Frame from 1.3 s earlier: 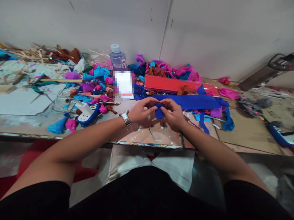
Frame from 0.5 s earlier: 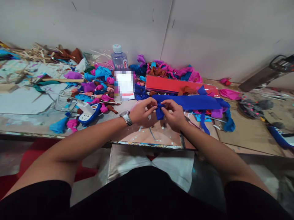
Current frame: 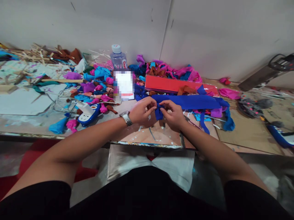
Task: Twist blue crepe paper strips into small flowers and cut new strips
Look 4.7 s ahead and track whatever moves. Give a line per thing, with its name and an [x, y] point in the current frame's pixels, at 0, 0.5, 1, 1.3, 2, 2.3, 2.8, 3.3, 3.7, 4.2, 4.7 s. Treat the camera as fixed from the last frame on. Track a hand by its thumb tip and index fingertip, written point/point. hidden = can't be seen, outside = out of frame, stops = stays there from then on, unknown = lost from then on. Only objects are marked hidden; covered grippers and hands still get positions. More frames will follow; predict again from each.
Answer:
small blue crepe paper flower: [158, 113] [159, 114] [160, 109] [161, 109] [162, 109] [161, 107] [158, 106] stops
right hand: [161, 109]/[159, 105] [159, 110]/[157, 105] [155, 114]/[158, 113] [156, 114]/[158, 115] [156, 111]/[160, 114] [158, 109]/[160, 112] [161, 106]/[161, 106] [161, 105]/[162, 105] [161, 106]/[161, 105] [162, 105]/[163, 106] [162, 106]/[164, 105]

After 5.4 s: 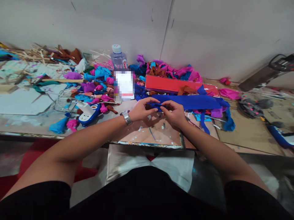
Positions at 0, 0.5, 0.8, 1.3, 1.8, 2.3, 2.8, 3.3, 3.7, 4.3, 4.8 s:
left hand: [158, 110]/[160, 103] [158, 112]/[159, 107] [159, 113]/[159, 108] [159, 109]/[157, 106] [159, 109]/[157, 107] [158, 110]/[156, 109] [158, 111]/[158, 109] [158, 113]/[157, 110] [158, 112]/[157, 109] [159, 111]/[158, 106] [160, 106]/[153, 109]
right hand: [160, 107]/[160, 106] [159, 110]/[157, 109] [160, 110]/[156, 109] [156, 115]/[154, 107] [160, 112]/[156, 111] [157, 112]/[157, 111] [157, 112]/[159, 111] [158, 110]/[160, 109] [158, 111]/[160, 109] [157, 111]/[160, 112] [156, 112]/[160, 111]

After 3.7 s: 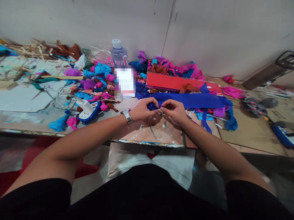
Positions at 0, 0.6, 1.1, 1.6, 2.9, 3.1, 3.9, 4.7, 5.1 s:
small blue crepe paper flower: [153, 106] [157, 102] [158, 103] [163, 105] [159, 113] stops
left hand: [159, 111]/[158, 108] [161, 109]/[159, 105] [161, 104]/[154, 107] [161, 112]/[159, 106] [162, 109]/[157, 109] [161, 107]/[157, 108] stops

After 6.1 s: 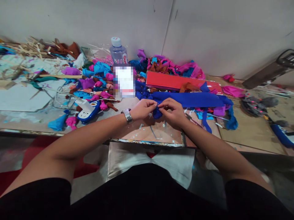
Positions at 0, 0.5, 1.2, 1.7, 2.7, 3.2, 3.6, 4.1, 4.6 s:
small blue crepe paper flower: [157, 112] [158, 114] [156, 108] [156, 108] [154, 105] stops
left hand: [161, 105]/[157, 110] [161, 112]/[160, 107] [161, 111]/[160, 110] [164, 113]/[158, 110] [162, 110]/[159, 105] [158, 109]/[159, 104] [160, 109]/[159, 102] [162, 110]/[160, 101] [164, 110]/[160, 105]

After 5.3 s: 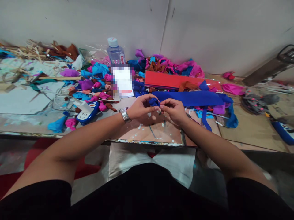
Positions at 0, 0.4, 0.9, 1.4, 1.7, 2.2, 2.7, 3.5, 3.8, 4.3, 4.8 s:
small blue crepe paper flower: [153, 103] [153, 104] [152, 105] [156, 104] [156, 105] [157, 104] [162, 100] [164, 105] [163, 105] stops
left hand: [161, 108]/[159, 102] [160, 110]/[158, 105] [161, 110]/[157, 108] [157, 106]/[160, 98] [157, 108]/[160, 101] [158, 107]/[161, 99] [161, 109]/[156, 106] [159, 114]/[157, 116] [158, 114]/[154, 117] [154, 113]/[151, 115] [157, 113]/[153, 115]
right hand: [159, 107]/[160, 106] [156, 110]/[156, 110] [155, 113]/[154, 113] [156, 111]/[159, 113] [156, 111]/[158, 112] [156, 110]/[159, 112] [158, 106]/[161, 107] [157, 109]/[158, 108] [156, 110]/[157, 108] stops

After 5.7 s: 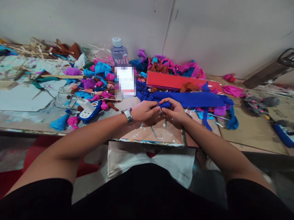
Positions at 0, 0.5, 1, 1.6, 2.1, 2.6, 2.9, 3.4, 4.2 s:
small blue crepe paper flower: [164, 105] [165, 105] [165, 104] [165, 104] [165, 107] [162, 110] [164, 110] [165, 109] [162, 111]
right hand: [160, 109]/[160, 104] [161, 109]/[161, 103] [162, 107]/[163, 103] [163, 106]/[163, 102] [160, 111]/[161, 106] [161, 111]/[164, 109] [165, 106]/[163, 105] [167, 103]/[166, 106] [162, 108]/[164, 110]

